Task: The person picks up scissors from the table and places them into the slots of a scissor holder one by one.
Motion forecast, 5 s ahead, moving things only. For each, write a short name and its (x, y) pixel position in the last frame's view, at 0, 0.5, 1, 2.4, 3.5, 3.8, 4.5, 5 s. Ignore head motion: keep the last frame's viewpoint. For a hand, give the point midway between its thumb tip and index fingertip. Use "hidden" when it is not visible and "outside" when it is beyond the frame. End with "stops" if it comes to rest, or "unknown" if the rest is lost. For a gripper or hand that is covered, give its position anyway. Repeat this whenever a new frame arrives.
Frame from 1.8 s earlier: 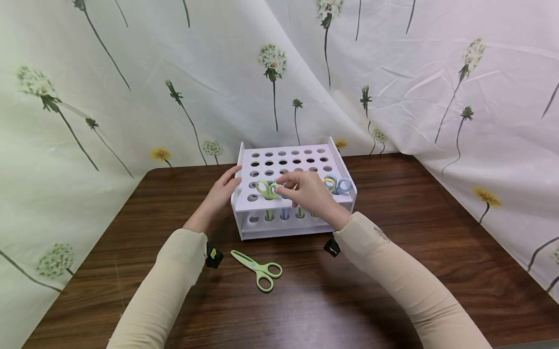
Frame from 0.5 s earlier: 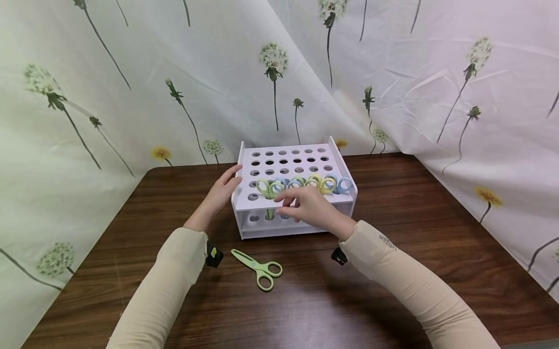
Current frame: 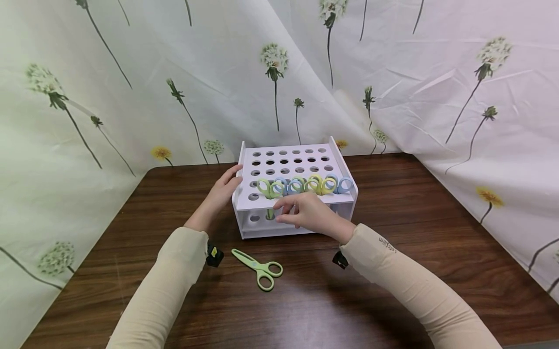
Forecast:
right hand: (264, 216) (263, 223) (263, 230) (265, 258) (267, 273) stops

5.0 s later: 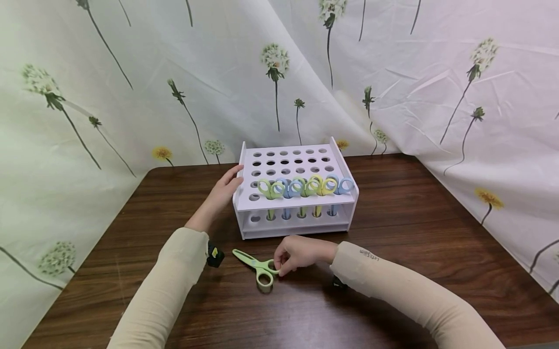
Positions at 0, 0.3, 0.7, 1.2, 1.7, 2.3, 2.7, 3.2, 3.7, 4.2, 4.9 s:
light green scissors: (259, 266) (258, 260) (257, 255) (259, 248) (261, 234) (260, 211) (260, 197) (262, 185) (264, 178) (263, 172) (261, 172)
right hand: (269, 273) (265, 267) (264, 259) (264, 246) (265, 230) (267, 204) (268, 189) (269, 176) (270, 167) (268, 161) (264, 160)

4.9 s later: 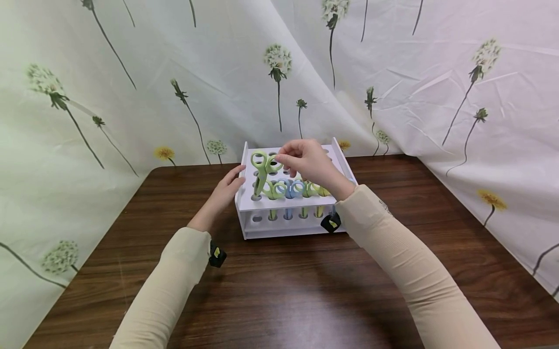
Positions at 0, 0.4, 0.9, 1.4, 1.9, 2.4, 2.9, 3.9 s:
light green scissors: (263, 172) (261, 174) (260, 179) (259, 182) (258, 185) (257, 188) (256, 191) (256, 196)
right hand: (266, 160) (263, 162) (261, 166) (258, 170) (256, 173) (254, 176) (252, 180) (251, 186)

